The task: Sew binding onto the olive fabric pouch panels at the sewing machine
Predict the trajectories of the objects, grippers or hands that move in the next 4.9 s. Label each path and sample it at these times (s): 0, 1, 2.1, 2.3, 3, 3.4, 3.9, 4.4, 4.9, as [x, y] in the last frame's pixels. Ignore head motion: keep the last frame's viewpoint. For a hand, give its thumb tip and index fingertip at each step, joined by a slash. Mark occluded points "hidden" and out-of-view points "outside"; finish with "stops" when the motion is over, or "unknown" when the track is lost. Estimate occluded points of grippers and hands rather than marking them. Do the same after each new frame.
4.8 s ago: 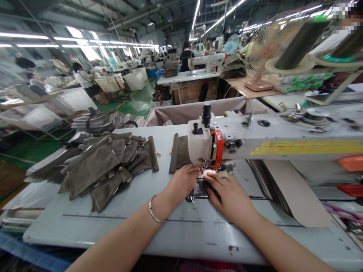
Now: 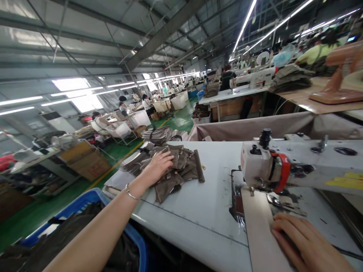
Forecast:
beige rounded strip: [263, 236] [280, 254] [282, 253] [282, 253] [285, 257] [271, 222] [266, 208] [264, 199] [260, 195]
olive fabric pouch panel: [156, 165] [238, 239] [244, 238] [244, 237] [247, 237] [242, 214] [238, 197] [234, 182] [231, 171]
left hand: [168, 167]/[173, 167] [248, 196]/[251, 199] [247, 192]/[251, 196] [249, 197]/[253, 197] [251, 209]/[258, 205] outside [254, 249]/[264, 248] [250, 221]/[258, 220] [250, 201]/[253, 201]
right hand: [276, 240]/[273, 228] [267, 217]/[255, 200] [267, 217]/[256, 198] [268, 219]/[256, 204] [271, 227]/[259, 209] outside/[267, 246] [283, 260]/[264, 239] [275, 246]/[261, 226] [265, 224]/[257, 207]

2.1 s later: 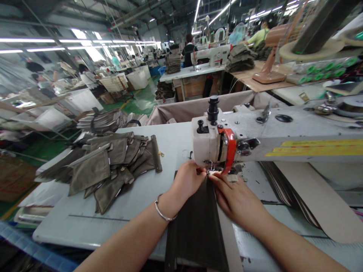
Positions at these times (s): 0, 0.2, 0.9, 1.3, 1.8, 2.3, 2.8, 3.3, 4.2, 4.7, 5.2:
beige rounded strip: [227, 233] [227, 232] [229, 237] [217, 212] [214, 195] [214, 182] [211, 176] [213, 174] [189, 137] [182, 123] hidden
olive fabric pouch panel: [197, 225] [196, 225] [198, 226] [192, 205] [187, 188] [186, 168] [184, 156] [185, 152] [181, 145] [168, 124] hidden
beige rounded strip: [323, 199] [323, 199] [323, 199] [323, 199] [323, 199] [323, 199] [323, 199] [323, 199] [307, 184] [320, 187] [228, 229]
left hand: [203, 172]/[207, 175] [204, 177]/[208, 176] [205, 189]/[211, 183] [210, 260]/[220, 256] [206, 230]/[215, 224] [204, 201]/[212, 198] [206, 180]/[208, 180] [203, 176]/[209, 174] [195, 162]/[205, 163] [195, 182]/[203, 177] [208, 197]/[214, 192]
right hand: [219, 192]/[210, 177] [219, 193]/[210, 182] [221, 200]/[212, 187] [232, 239]/[217, 221] [229, 231]/[215, 216] [224, 217]/[213, 203] [217, 199]/[211, 184] [217, 194]/[210, 179] [302, 201]/[321, 179] [319, 198]/[337, 182] [236, 270]/[232, 236]

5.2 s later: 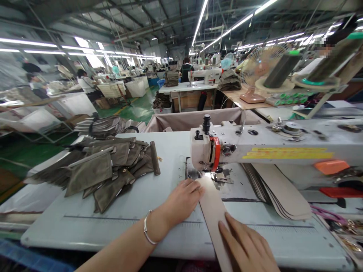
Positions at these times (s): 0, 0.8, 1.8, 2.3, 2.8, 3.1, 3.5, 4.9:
beige rounded strip: [217, 223] [209, 220] [208, 213] [207, 210] [211, 220] [215, 224] stops
olive fabric pouch panel: [89, 172] [89, 172] [90, 170] [82, 167] [185, 220] [187, 227] [188, 222] [191, 219]
left hand: [202, 197]/[206, 192] [201, 195]/[205, 187] [121, 165]/[128, 150] [98, 172]/[104, 155] [183, 178]/[190, 179] [199, 180]/[199, 181] [199, 177]/[200, 178] [199, 187]/[204, 180]
right hand: [224, 259]/[221, 228] [222, 242]/[205, 221] unknown

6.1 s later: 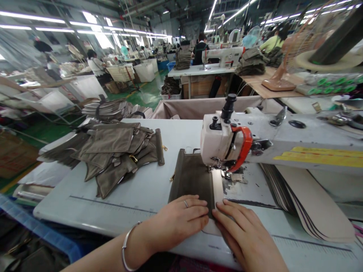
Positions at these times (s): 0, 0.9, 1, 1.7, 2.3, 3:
beige rounded strip: [218, 190] [217, 179] [216, 179] [217, 179] [216, 175] [217, 172]
olive fabric pouch panel: [192, 180] [190, 162] [190, 162] [190, 162] [190, 153] [188, 148]
left hand: [203, 225]/[211, 222] [203, 198]/[211, 197] [198, 194]/[209, 193] [201, 198]/[210, 195] [204, 183]/[210, 180] [202, 175]/[210, 174]
right hand: [223, 228]/[214, 213] [220, 207]/[212, 192] [220, 206]/[212, 191] [221, 208]/[213, 194] [219, 196]/[212, 183] [218, 191]/[211, 177]

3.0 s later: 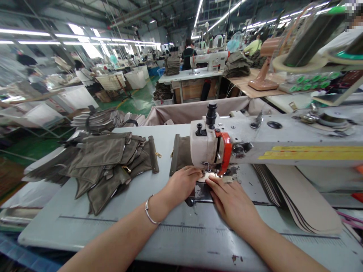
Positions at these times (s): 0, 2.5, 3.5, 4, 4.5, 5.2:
beige rounded strip: [306, 196] [213, 230] [207, 218] hidden hidden [214, 234]
olive fabric pouch panel: [101, 151] [101, 151] [101, 151] [95, 155] [92, 167] [169, 227]
left hand: [197, 180]/[205, 177] [203, 205]/[207, 192] [191, 191]/[195, 179] [117, 164]/[119, 156] [128, 164]/[138, 149] [192, 177]/[196, 178]
right hand: [214, 194]/[206, 181] [219, 266]/[210, 238] unknown

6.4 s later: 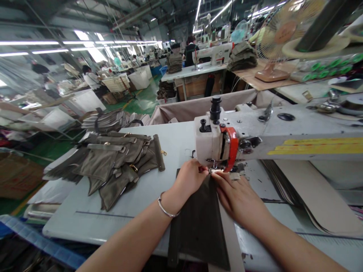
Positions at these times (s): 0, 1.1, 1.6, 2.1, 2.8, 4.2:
beige rounded strip: [230, 230] [222, 209] [220, 197] [219, 186] [217, 175] [203, 151]
olive fabric pouch panel: [200, 223] [195, 204] [192, 191] [189, 174] [187, 155] [187, 153]
left hand: [206, 171]/[209, 172] [219, 269]/[222, 244] [214, 244]/[223, 238] [210, 214]/[216, 210] [210, 185]/[213, 182] [202, 176]/[212, 174]
right hand: [219, 190]/[213, 175] [235, 241]/[220, 220] [231, 237]/[219, 218] [229, 224]/[218, 208] [221, 202]/[215, 186] [242, 200]/[234, 193]

